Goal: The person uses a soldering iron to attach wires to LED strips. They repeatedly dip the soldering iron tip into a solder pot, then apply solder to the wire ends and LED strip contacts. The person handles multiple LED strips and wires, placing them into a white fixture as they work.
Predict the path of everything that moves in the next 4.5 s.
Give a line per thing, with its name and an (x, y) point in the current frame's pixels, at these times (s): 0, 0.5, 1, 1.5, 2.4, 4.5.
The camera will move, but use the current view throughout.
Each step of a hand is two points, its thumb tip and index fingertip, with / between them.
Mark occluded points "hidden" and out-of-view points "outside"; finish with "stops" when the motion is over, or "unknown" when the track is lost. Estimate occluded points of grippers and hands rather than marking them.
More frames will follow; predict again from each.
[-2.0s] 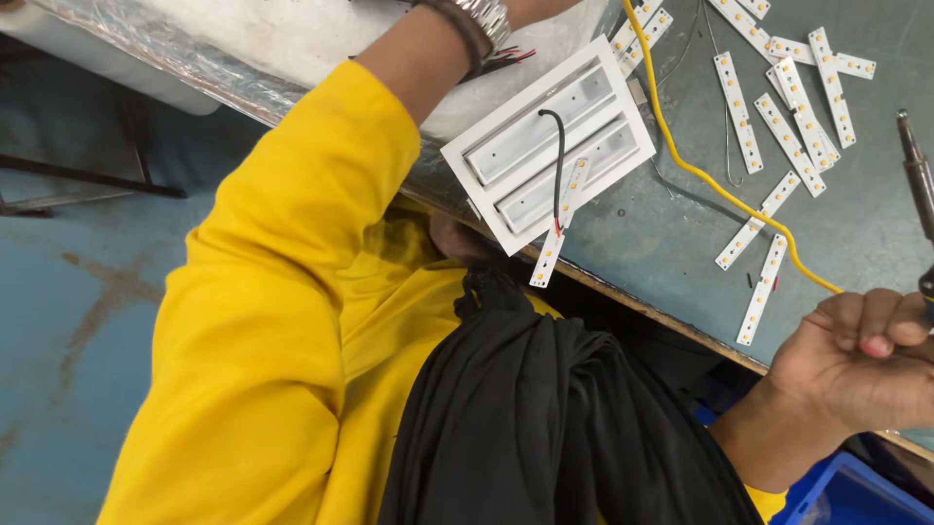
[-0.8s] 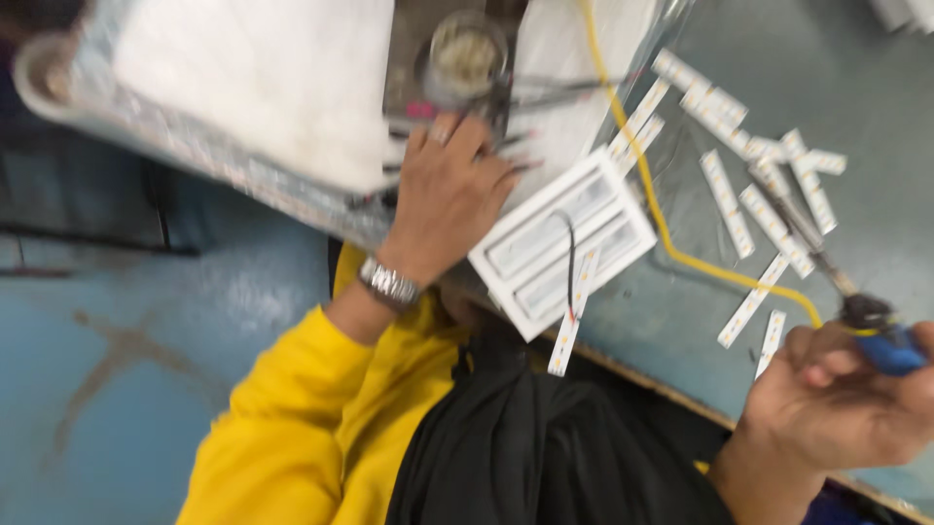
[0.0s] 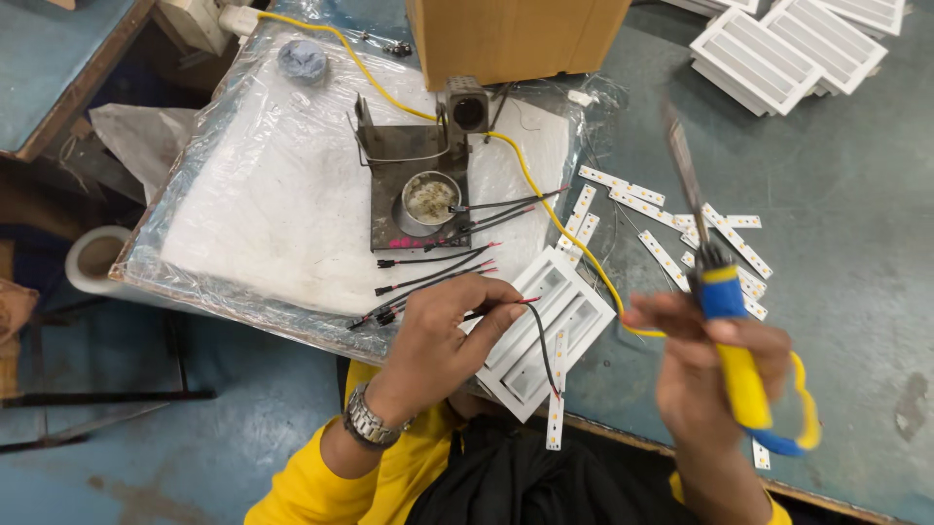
blue and yellow soldering iron: (715, 274) (668, 274) (801, 271) (693, 272) (717, 344) hidden
black connector wire with red tip: (489, 309) (536, 355) (540, 353) (561, 361) (559, 355) hidden
left hand: (517, 310)/(513, 300) (563, 361)/(559, 348) (566, 361)/(565, 355) (581, 364)/(583, 364) (573, 347)/(571, 356) unknown
right hand: (691, 357)/(716, 327) (577, 359)/(644, 339) (666, 350)/(760, 338) (602, 369)/(681, 322) (603, 366)/(661, 385) (846, 414)/(825, 393)

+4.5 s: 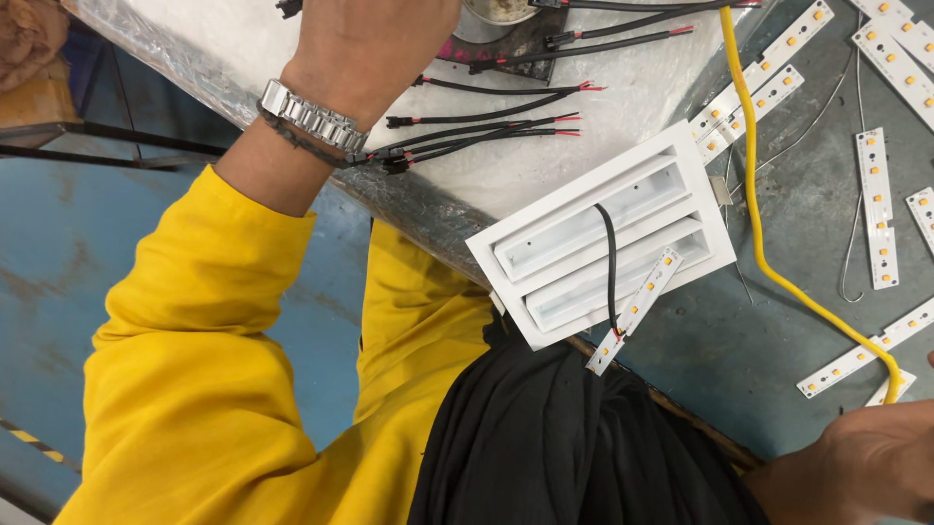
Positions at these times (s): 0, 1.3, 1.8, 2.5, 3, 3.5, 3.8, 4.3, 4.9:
blue and yellow soldering iron: hidden hidden hidden hidden outside outside (844, 436) (824, 423) (847, 422)
black connector wire with red tip: hidden hidden hidden (397, 62) (404, 245) (437, 256) (465, 270) (474, 267) (472, 277)
right hand: outside/(925, 409) outside outside (926, 453)/outside outside/(888, 392) outside (884, 496)/(886, 462) (846, 478)/(862, 440) (920, 486)/(904, 459)

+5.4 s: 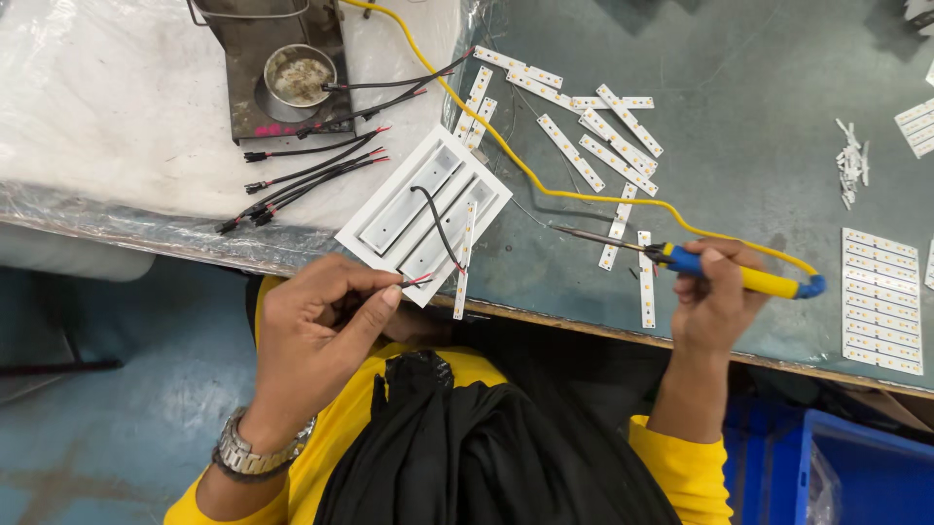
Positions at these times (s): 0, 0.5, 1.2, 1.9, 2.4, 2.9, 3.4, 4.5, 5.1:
blue and yellow soldering iron: (668, 255) (649, 250) (688, 260) (697, 267) stops
black connector wire with red tip: (374, 292) (365, 294) (484, 253) (550, 247) (552, 249) (553, 251) (556, 251) (551, 243) (549, 246)
left hand: (391, 293)/(392, 283) (376, 296)/(379, 284) (498, 266)/(502, 261) (569, 249)/(568, 255) (569, 249)/(568, 254) (573, 251)/(572, 254) (576, 254)/(574, 255) (569, 251)/(564, 244) (569, 252)/(563, 249)
right hand: (720, 254)/(707, 252) (689, 249)/(677, 245) (731, 256)/(708, 258) (735, 263)/(714, 262) stops

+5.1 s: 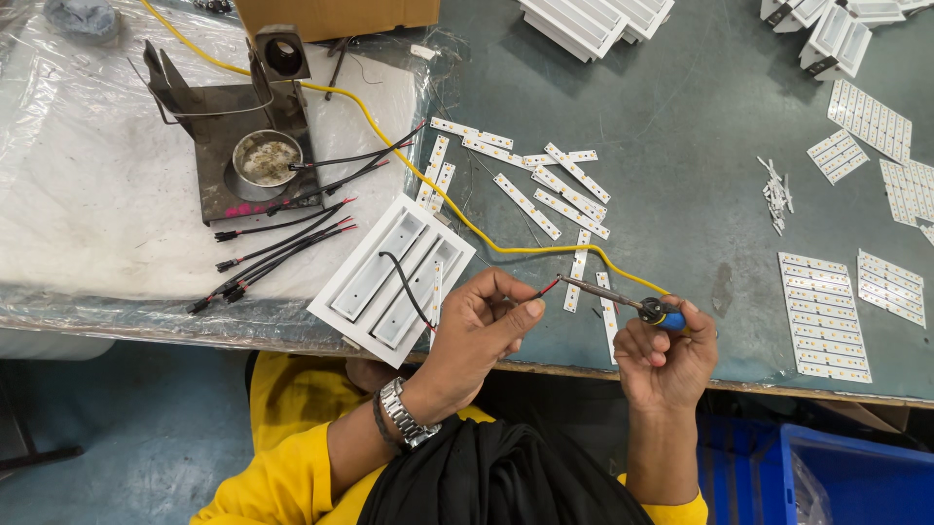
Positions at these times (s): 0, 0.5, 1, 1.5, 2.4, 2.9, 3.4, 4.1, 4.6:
blue and yellow soldering iron: (656, 309) (655, 309) (653, 309) (651, 308) (651, 306) (658, 301) (666, 294) (686, 271) (691, 265)
black connector wire with red tip: (517, 303) (515, 303) (513, 303) (512, 302) (512, 303) (512, 304) (502, 304) (372, 150) (390, 119)
left hand: (535, 308)/(530, 304) (534, 310)/(529, 306) (530, 307)/(525, 306) (529, 305)/(525, 304) (530, 306)/(523, 305) (528, 306)/(522, 307) (515, 307)/(515, 307) (374, 156)/(368, 156) (389, 101)/(382, 80)

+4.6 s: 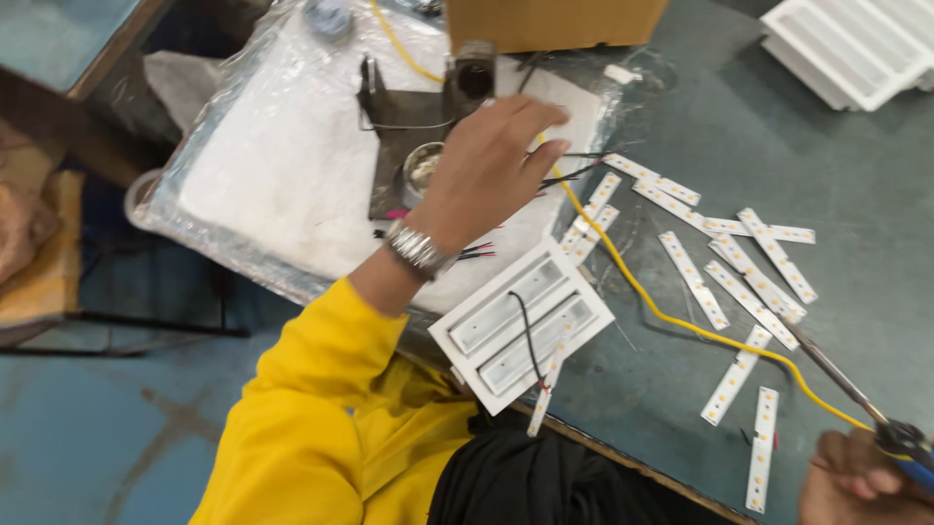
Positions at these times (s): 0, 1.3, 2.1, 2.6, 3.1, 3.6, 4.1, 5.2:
blue and yellow soldering iron: (902, 440) (875, 430) (712, 326) (663, 366) (693, 366) (716, 376) (725, 356) (726, 366)
black connector wire with red tip: hidden (457, 260) (485, 324) (496, 370) (514, 385) (514, 383) (518, 396) (520, 377)
left hand: (553, 151)/(552, 126) (463, 267)/(458, 259) (500, 328)/(501, 324) (519, 373)/(516, 374) (525, 391)/(528, 393) (535, 402)/(537, 388) (544, 414)/(541, 402) (532, 387)/(536, 390)
right hand: (932, 473)/(908, 487) outside/(892, 465) (565, 371)/(647, 374) (563, 391)/(606, 410) (653, 424)/(655, 363) (600, 424)/(673, 432) (594, 413)/(683, 415) (591, 407)/(674, 415)

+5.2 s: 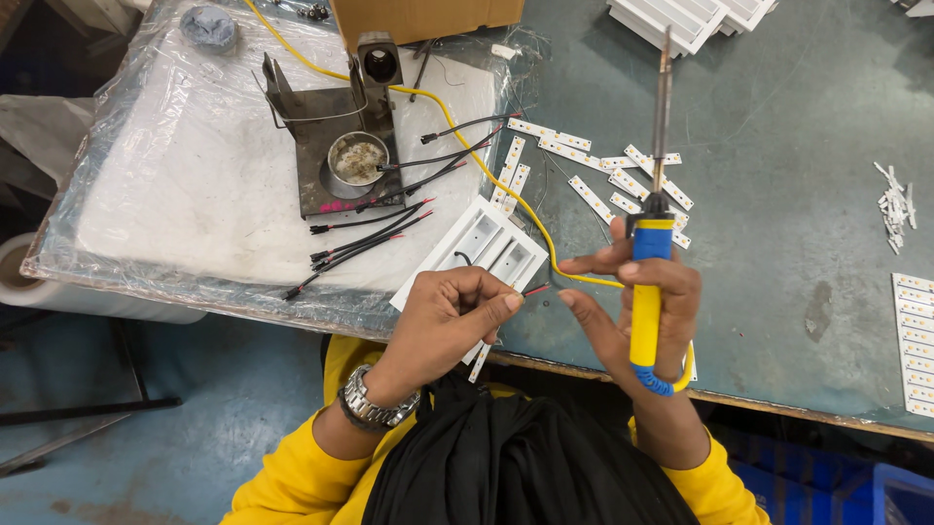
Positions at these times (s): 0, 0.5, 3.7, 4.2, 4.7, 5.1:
blue and yellow soldering iron: (654, 225) (632, 238) (748, 333) (756, 336) (743, 257) (750, 264)
black connector wire with red tip: (499, 299) (478, 300) hidden hidden (407, 243) (372, 236)
right hand: (563, 299)/(627, 270) (550, 302)/(607, 284) (685, 299)/(729, 274) (696, 299)/(736, 276) (733, 299)/(753, 282) (745, 314)/(760, 288)

